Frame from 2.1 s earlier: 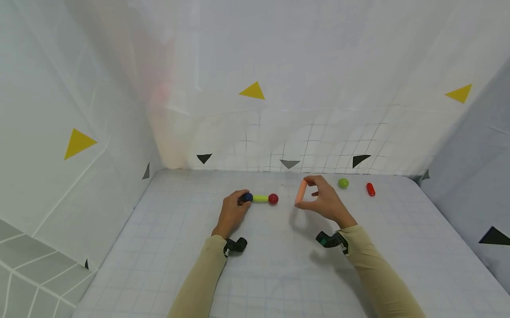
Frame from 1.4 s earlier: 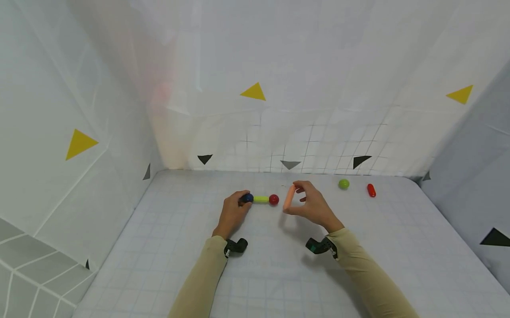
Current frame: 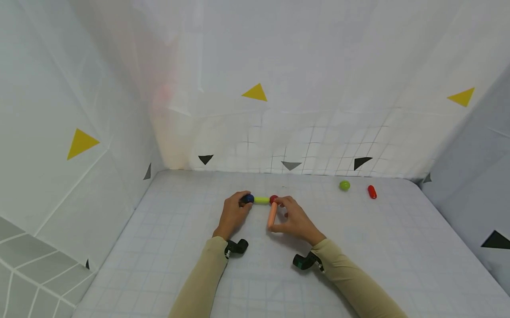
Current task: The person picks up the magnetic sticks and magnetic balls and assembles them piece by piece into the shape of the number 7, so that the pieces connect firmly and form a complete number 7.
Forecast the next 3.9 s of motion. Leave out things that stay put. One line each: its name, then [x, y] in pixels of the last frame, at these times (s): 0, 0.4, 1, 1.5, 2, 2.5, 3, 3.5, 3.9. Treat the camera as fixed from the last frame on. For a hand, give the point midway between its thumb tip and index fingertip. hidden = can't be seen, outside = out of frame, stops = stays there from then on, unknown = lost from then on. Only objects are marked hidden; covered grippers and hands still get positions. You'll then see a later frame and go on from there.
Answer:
left hand: [256, 198] [256, 198] [256, 198] [257, 198] [259, 194] [277, 207] [278, 211] stops
right hand: [276, 215] [275, 216] [275, 216] [273, 217] [273, 217] [274, 216] [273, 216] [275, 217] [292, 206]

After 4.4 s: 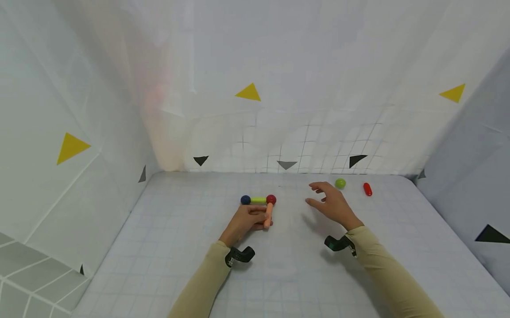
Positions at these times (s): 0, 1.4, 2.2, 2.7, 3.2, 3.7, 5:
right hand: [313, 193] [348, 184] [374, 184] [375, 192] [375, 193] [372, 195] [369, 188]

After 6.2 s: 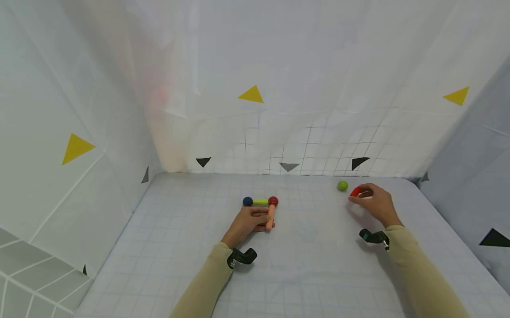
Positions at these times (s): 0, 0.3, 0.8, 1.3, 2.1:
short red magnetic stick: [355, 192] [350, 191] [342, 194] [333, 194] [315, 202]
right hand: [358, 194] [354, 193] [345, 195] [336, 195] [318, 204]

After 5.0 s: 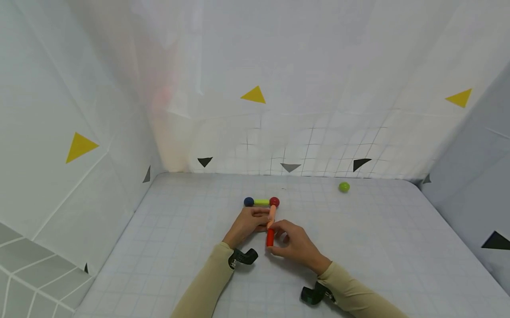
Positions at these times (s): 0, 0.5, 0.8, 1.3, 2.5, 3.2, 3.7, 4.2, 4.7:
short red magnetic stick: [270, 238] [270, 237] [271, 234] [274, 231] [280, 236] [280, 236] [279, 234] [275, 237] [270, 239]
right hand: [273, 239] [273, 238] [275, 237] [277, 232] [284, 237] [282, 240] [283, 236] [280, 238] [275, 239]

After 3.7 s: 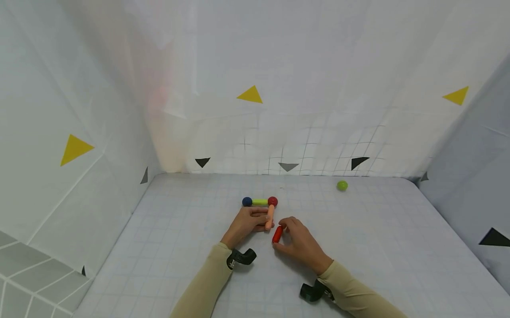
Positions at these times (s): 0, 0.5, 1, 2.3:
short red magnetic stick: [277, 234] [274, 237] [268, 239] [265, 236]
right hand: [281, 236] [278, 238] [274, 239] [269, 236]

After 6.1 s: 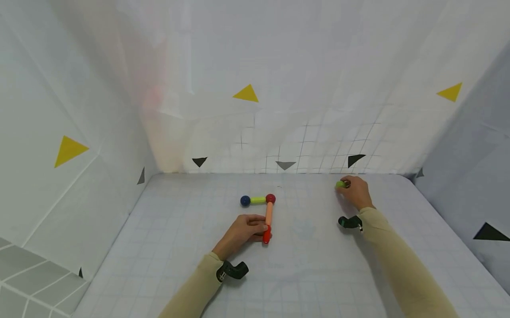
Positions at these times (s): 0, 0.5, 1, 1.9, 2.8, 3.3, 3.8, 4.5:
green magnetic ball: [340, 185] [338, 186] [330, 188] [318, 193] [305, 202] [295, 210] [287, 218] [279, 228]
right hand: [345, 185] [342, 185] [333, 188] [322, 193] [307, 202] [298, 210] [290, 218] [281, 229]

